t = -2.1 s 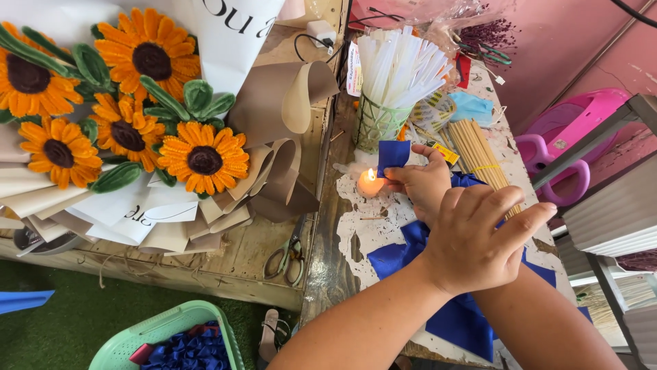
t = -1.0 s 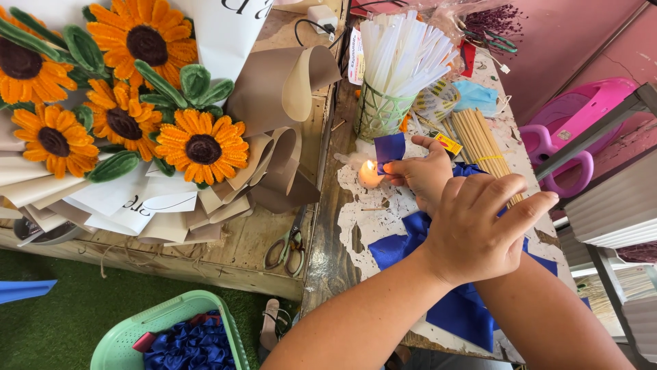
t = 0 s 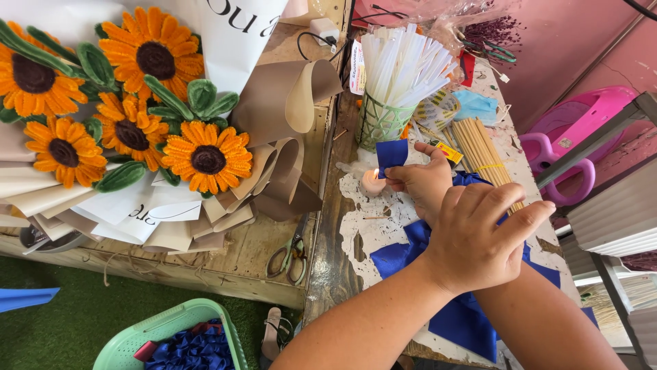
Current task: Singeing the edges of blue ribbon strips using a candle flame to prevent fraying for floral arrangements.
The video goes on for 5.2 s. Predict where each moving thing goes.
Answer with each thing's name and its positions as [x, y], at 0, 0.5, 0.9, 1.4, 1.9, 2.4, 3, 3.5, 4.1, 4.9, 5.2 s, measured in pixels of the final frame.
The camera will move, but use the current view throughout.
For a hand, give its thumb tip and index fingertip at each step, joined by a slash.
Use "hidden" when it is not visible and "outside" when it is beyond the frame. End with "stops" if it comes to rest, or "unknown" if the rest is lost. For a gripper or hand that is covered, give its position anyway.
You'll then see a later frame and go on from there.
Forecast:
blue satin ribbon strip: [391, 156] [397, 152] [465, 156] [487, 179] [471, 188] [460, 199] [458, 197] [467, 204] [463, 194] [420, 182] [391, 177]
left hand: [517, 219]/[547, 206] [519, 217]/[547, 204] [472, 169]/[470, 144] [476, 187]/[467, 183] [463, 179]/[460, 173] [466, 189]/[471, 183] [457, 199]/[464, 186] [467, 191]/[471, 186] [461, 192]/[471, 178] [520, 213]/[540, 191] [522, 217]/[548, 200]
right hand: [387, 170]/[413, 148] [392, 166]/[420, 143] [456, 172]/[479, 152] [474, 194]/[504, 156] [476, 202]/[481, 163] [464, 197]/[477, 167] [464, 198]/[483, 165] [472, 189]/[475, 167] [472, 194]/[485, 163] [427, 175]/[449, 139] [394, 168]/[411, 138]

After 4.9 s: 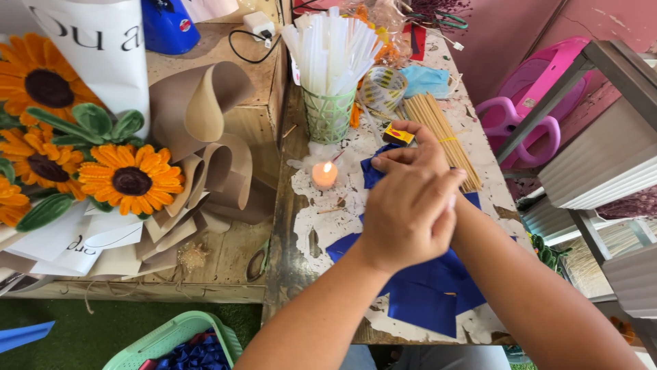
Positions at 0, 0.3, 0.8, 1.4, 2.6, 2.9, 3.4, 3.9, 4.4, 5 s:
blue satin ribbon strip: [371, 172] [344, 170] [341, 168] [339, 169] [362, 169] [411, 168] [418, 170] hidden hidden hidden
left hand: [450, 196]/[463, 171] [450, 200]/[469, 181] [454, 199]/[476, 182] [454, 198]/[475, 183] [427, 176]/[438, 148] [382, 133]/[382, 129] [397, 150]/[406, 158] [425, 205]/[421, 206] [400, 199]/[401, 193] [399, 148]/[393, 154]
right hand: [375, 164]/[394, 124] [345, 161]/[358, 128] [339, 159]/[354, 129] [337, 159]/[354, 130] [366, 159]/[388, 130] [412, 160]/[446, 129] [422, 162]/[456, 131] [444, 150]/[460, 136] [445, 151]/[454, 140] [458, 136]/[449, 171]

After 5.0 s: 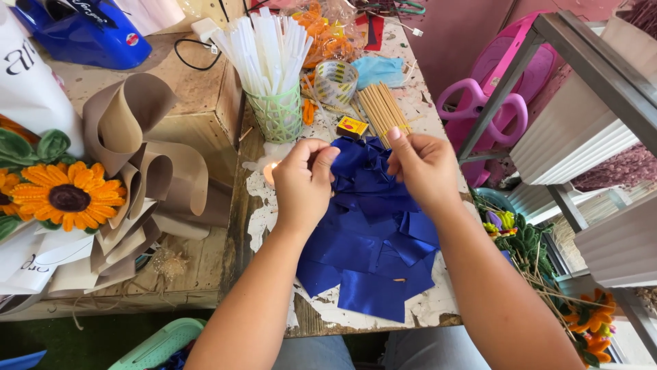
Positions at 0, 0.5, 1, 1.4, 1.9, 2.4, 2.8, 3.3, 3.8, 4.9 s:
blue satin ribbon strip: [347, 157] [374, 138] [375, 140] [378, 138] [372, 148] [369, 149] [370, 147] [375, 147] [372, 151] [362, 156]
left hand: [335, 146]/[331, 153] [362, 161]/[357, 164] [349, 161]/[352, 155] [350, 163]/[360, 159] [355, 165]/[350, 155] [358, 170]/[344, 148] [362, 173]/[347, 148] [364, 171]/[349, 148] [363, 172]/[348, 147] [350, 162]/[338, 137]
right hand: [392, 129]/[389, 164] [378, 147]/[377, 153] [369, 157]/[383, 142] [368, 154]/[375, 153] [361, 162]/[368, 165] [358, 173]/[370, 152] [372, 161]/[381, 136] [372, 165]/[389, 130] [367, 167]/[386, 133] [360, 180]/[376, 136]

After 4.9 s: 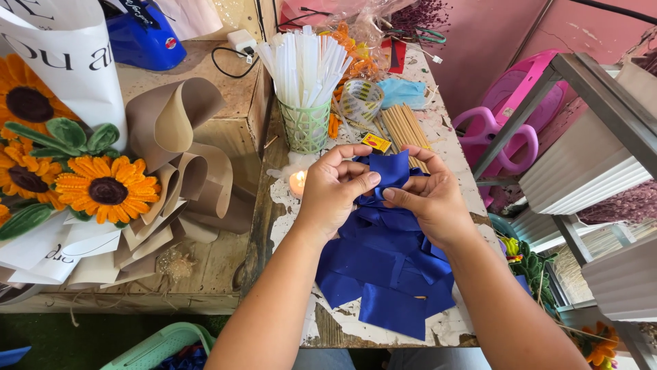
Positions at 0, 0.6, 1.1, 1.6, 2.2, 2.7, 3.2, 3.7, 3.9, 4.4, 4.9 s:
blue satin ribbon strip: [389, 171] [336, 149] [322, 150] [322, 154] [322, 156] [385, 145] [395, 165] [404, 160] [406, 160] [402, 161] [380, 185]
left hand: [378, 176]/[367, 150] [418, 210]/[434, 187] [414, 204]/[429, 183] [412, 201]/[426, 183] [410, 202]/[424, 181] [344, 153]/[332, 133] [378, 166]/[369, 163] [287, 143]/[295, 134] [287, 159]/[277, 137] [289, 210]/[270, 187] [302, 197]/[289, 182]
right hand: [385, 194]/[402, 152] [334, 167]/[352, 140] [319, 167]/[336, 145] [318, 173]/[338, 145] [320, 175]/[340, 146] [374, 165]/[396, 136] [387, 180]/[413, 140] [400, 182]/[423, 140] [402, 180]/[424, 140] [399, 179]/[418, 142] [389, 203]/[376, 160]

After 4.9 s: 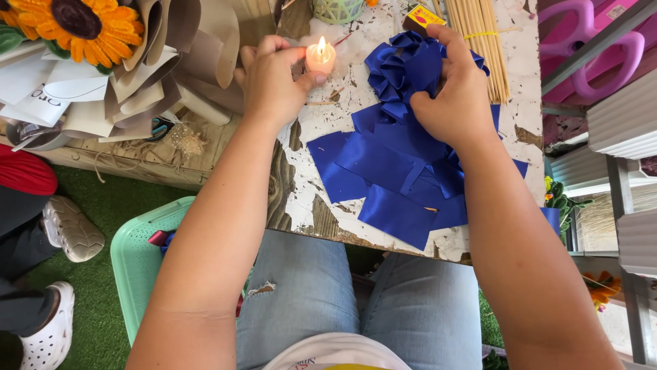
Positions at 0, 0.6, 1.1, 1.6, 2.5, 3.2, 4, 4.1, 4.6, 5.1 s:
small lit candle: [320, 60] [320, 60] [321, 60] [321, 58] [321, 57] [322, 54] [329, 39] [329, 38] [332, 34] [337, 30]
left hand: [325, 76]/[313, 55] [312, 77]/[301, 57] [308, 70]/[305, 74] [312, 70]/[305, 82] [303, 70]/[306, 76] [297, 76]/[307, 73] [316, 52]/[311, 38] [318, 50]/[310, 36] [320, 45]/[310, 36] [315, 47]/[324, 35]

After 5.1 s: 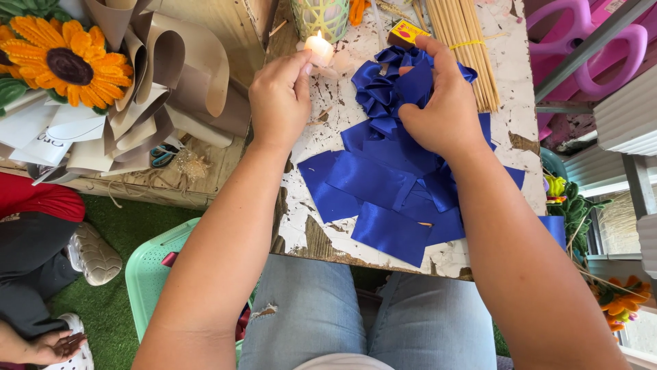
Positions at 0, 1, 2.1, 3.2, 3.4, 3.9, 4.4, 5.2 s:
blue satin ribbon strip: [413, 86] [414, 85] [417, 85] [440, 62] [444, 62] [414, 63] [391, 86] [395, 103]
small lit candle: [318, 51] [323, 49] [303, 80] stops
left hand: [302, 67]/[310, 55] [299, 93]/[315, 43] [286, 106]/[303, 103] unknown
right hand: [414, 111]/[415, 44] [413, 109]/[415, 40] [415, 107]/[418, 40] [424, 91]/[458, 18] [414, 95]/[451, 24] [408, 89]/[441, 20] [398, 102]/[399, 56] [389, 110]/[410, 56]

